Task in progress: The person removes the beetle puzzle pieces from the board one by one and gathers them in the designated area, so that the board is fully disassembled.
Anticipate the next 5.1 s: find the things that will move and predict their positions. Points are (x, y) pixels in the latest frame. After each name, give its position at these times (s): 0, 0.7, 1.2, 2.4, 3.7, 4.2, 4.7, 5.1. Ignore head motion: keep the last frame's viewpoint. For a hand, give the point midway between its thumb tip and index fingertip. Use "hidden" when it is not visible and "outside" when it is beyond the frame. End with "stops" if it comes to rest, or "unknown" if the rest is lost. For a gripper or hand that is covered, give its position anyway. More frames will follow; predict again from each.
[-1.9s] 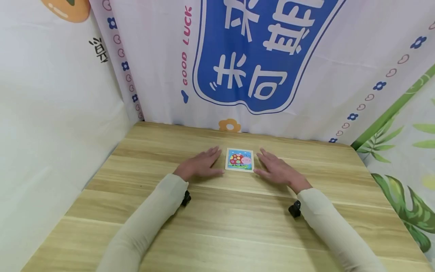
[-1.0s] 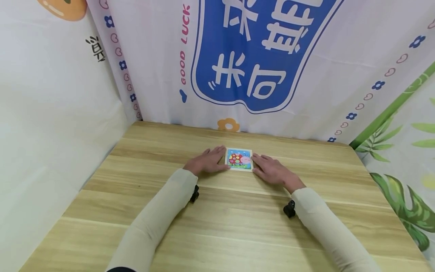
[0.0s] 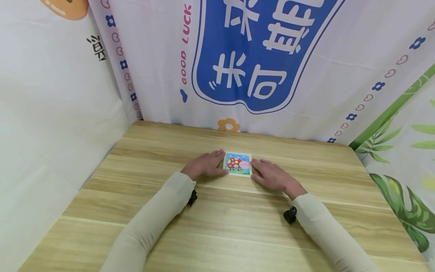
right hand: (244, 168) (243, 161) (242, 161) (241, 162) (241, 161) (245, 157) stops

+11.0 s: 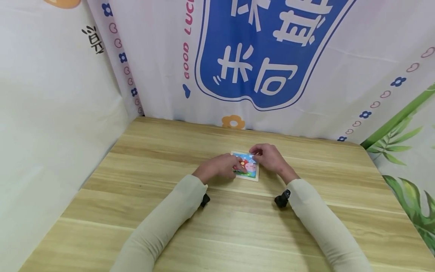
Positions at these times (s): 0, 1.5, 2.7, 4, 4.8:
blue sky corner puzzle piece: (253, 158) (294, 160) (313, 164) stops
right hand: (245, 155) (286, 153) (305, 160) (248, 158) (244, 158)

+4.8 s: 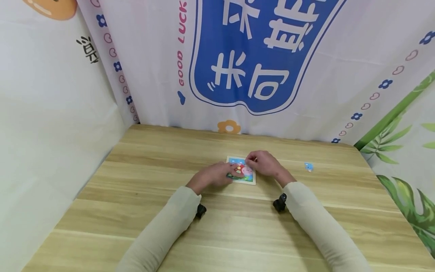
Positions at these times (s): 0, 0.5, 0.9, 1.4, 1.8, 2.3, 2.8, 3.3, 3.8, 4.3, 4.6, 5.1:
blue sky edge puzzle piece: (241, 162) (241, 162) (241, 161) (242, 161) (242, 160) (255, 158) (279, 161) (288, 162) stops
right hand: (240, 162) (239, 159) (239, 159) (239, 160) (239, 158) (254, 156) (277, 157) (285, 158) stops

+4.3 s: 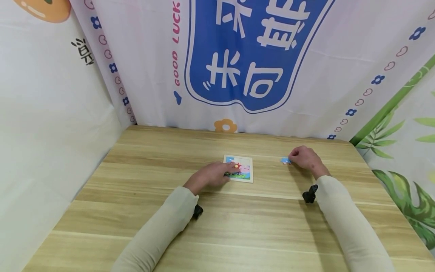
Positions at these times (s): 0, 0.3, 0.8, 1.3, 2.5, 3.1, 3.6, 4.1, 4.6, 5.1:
blue corner puzzle piece with red and yellow patch: (230, 159) (230, 159) (230, 159) (230, 159) (230, 159) (230, 159) (230, 160) (230, 160) (240, 155) (260, 157)
right hand: (283, 158) (284, 158) (281, 157) (258, 157) (230, 162) (229, 161) (227, 162) (226, 163) (237, 157) (257, 159)

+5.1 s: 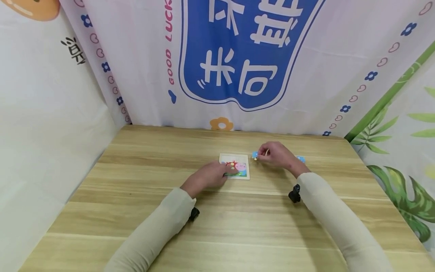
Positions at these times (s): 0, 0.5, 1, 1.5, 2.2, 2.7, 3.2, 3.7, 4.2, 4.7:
right hand: (252, 157) (256, 160) (256, 162) (256, 162) (251, 160) (241, 165) (239, 168) (239, 168) (239, 168) (239, 165)

